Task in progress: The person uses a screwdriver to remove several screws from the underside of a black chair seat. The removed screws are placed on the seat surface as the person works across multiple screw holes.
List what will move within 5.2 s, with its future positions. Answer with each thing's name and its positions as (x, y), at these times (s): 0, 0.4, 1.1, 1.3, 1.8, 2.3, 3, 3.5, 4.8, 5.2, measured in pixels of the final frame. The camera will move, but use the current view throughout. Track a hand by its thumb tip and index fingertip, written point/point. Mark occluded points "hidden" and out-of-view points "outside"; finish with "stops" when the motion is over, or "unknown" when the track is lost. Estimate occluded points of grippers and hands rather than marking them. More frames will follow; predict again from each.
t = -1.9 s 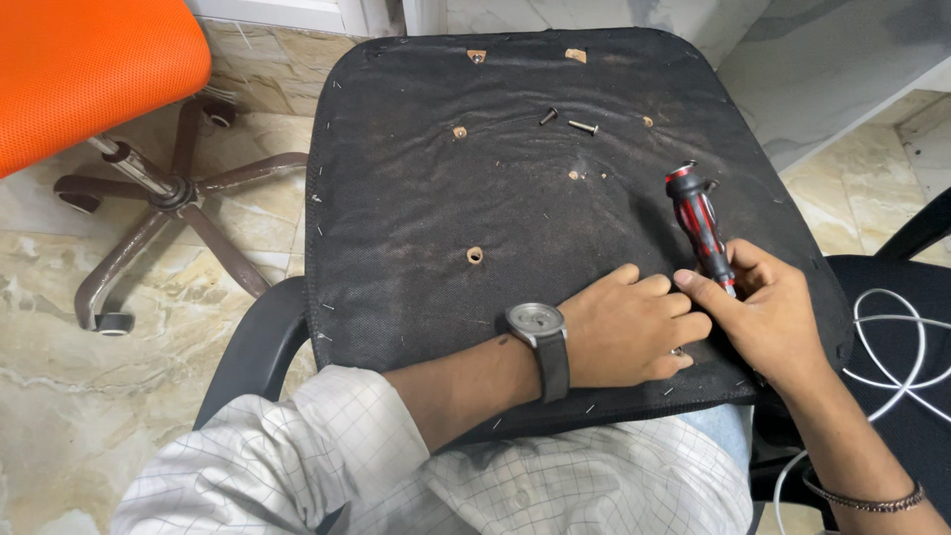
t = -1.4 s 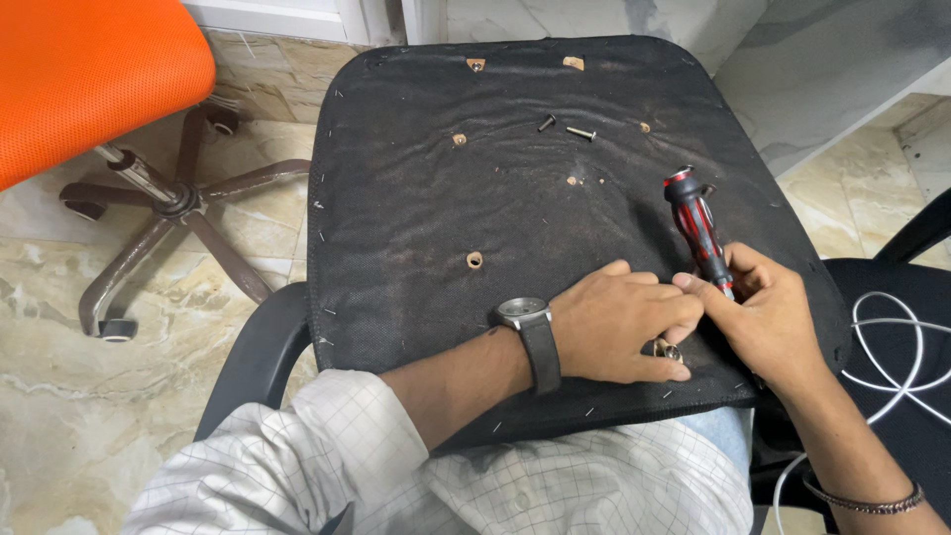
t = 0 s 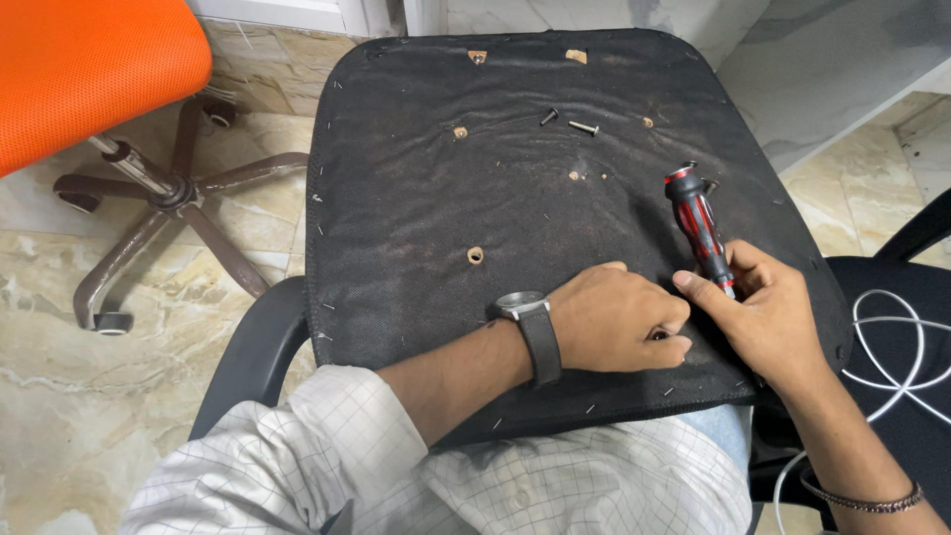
red and black screwdriver: (709, 250) (760, 230) (824, 236) (828, 231) (808, 236) (799, 258) stops
black screw: (660, 336) (653, 305) (645, 263) (643, 264) (628, 249) (626, 249) (626, 251) (626, 253) (620, 257) (619, 256)
left hand: (684, 350)/(644, 344) (666, 244)/(660, 254) (646, 276)/(645, 269) (646, 278)/(648, 268) (624, 258)/(633, 248) (618, 252)/(629, 240) (617, 247)/(630, 249) (624, 243)/(631, 241) stops
right hand: (682, 278)/(703, 291) (749, 245)/(726, 270) (769, 236)/(751, 242) (756, 229)/(751, 236) (693, 223)/(727, 239) (682, 237)/(690, 248) (693, 236)/(710, 246) (700, 230)/(713, 240) (688, 240)/(703, 254) (692, 237)/(706, 246)

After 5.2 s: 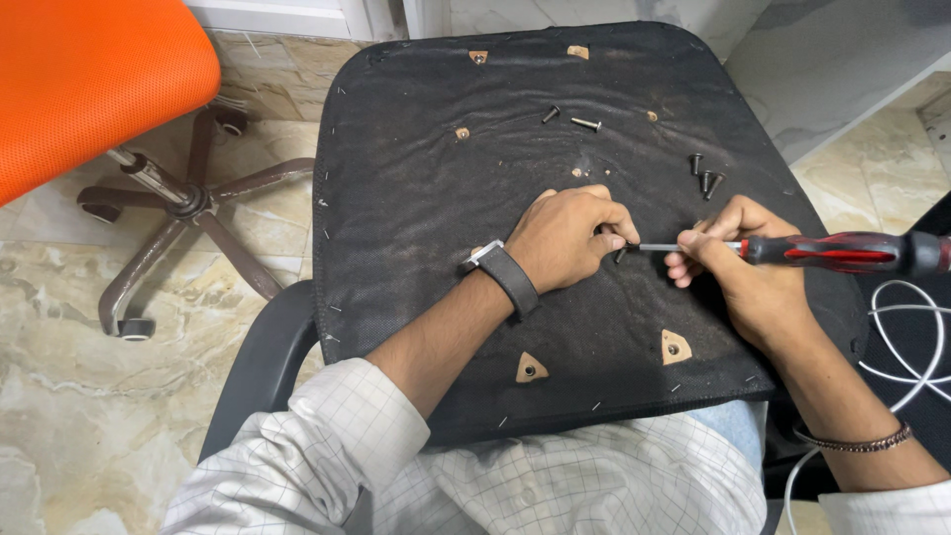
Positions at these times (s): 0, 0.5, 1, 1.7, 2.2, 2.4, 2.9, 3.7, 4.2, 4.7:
left hand: (625, 241)/(632, 246) (625, 241)/(632, 246) (624, 240)/(632, 245) (621, 238)/(632, 240) (621, 236)/(615, 236) (622, 233)/(616, 234) (617, 242)/(620, 240) stops
right hand: (694, 233)/(708, 242) (691, 232)/(706, 243) (693, 232)/(706, 242) (680, 234)/(692, 241) (678, 235)/(690, 241) (679, 237)/(690, 241) (686, 236)/(693, 240) (677, 243)/(687, 250) stops

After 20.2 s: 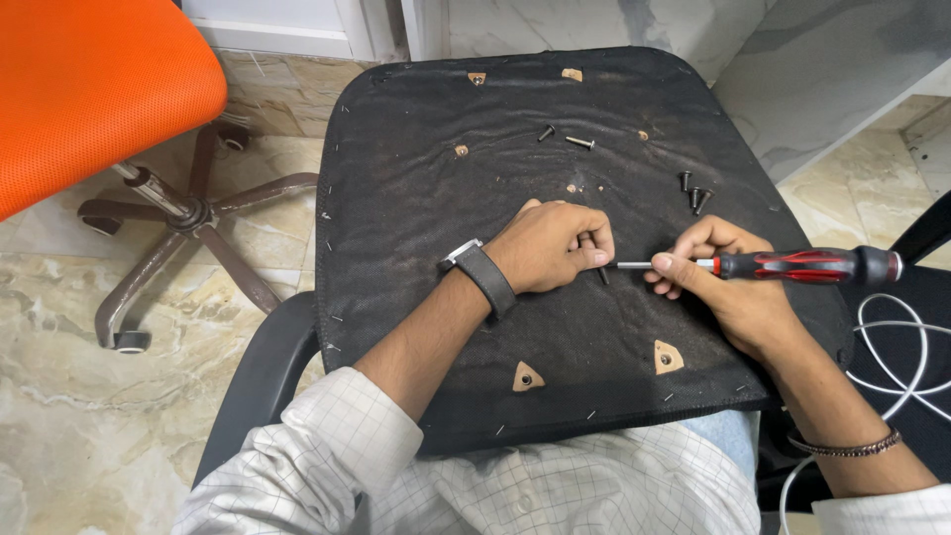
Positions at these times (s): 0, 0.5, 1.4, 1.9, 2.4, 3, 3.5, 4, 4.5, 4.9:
red and black screwdriver: (768, 266) (769, 261) (816, 259) (826, 255) (832, 255) (850, 237) (829, 244) (787, 259) (771, 269) (779, 266)
black screw: (703, 201) (703, 201) (703, 201) (703, 201) (703, 201) (703, 201) (639, 255) (605, 269) (622, 277) (610, 280)
left hand: (609, 259)/(602, 260) (604, 272)/(610, 266) (594, 261)/(586, 257) (601, 252)/(601, 247) (583, 231)/(586, 219) (595, 230)/(594, 221) (646, 267)/(646, 256) (603, 264)/(625, 253) (618, 264)/(614, 258) (613, 264)/(612, 265)
right hand: (665, 257)/(674, 261) (666, 258)/(675, 264) (752, 209)/(776, 202) (758, 219)/(745, 215) (760, 223)/(750, 231) (784, 210)/(768, 229) (750, 215)/(738, 230) (705, 237)/(720, 262) (685, 259)/(689, 262) (699, 253)/(700, 257)

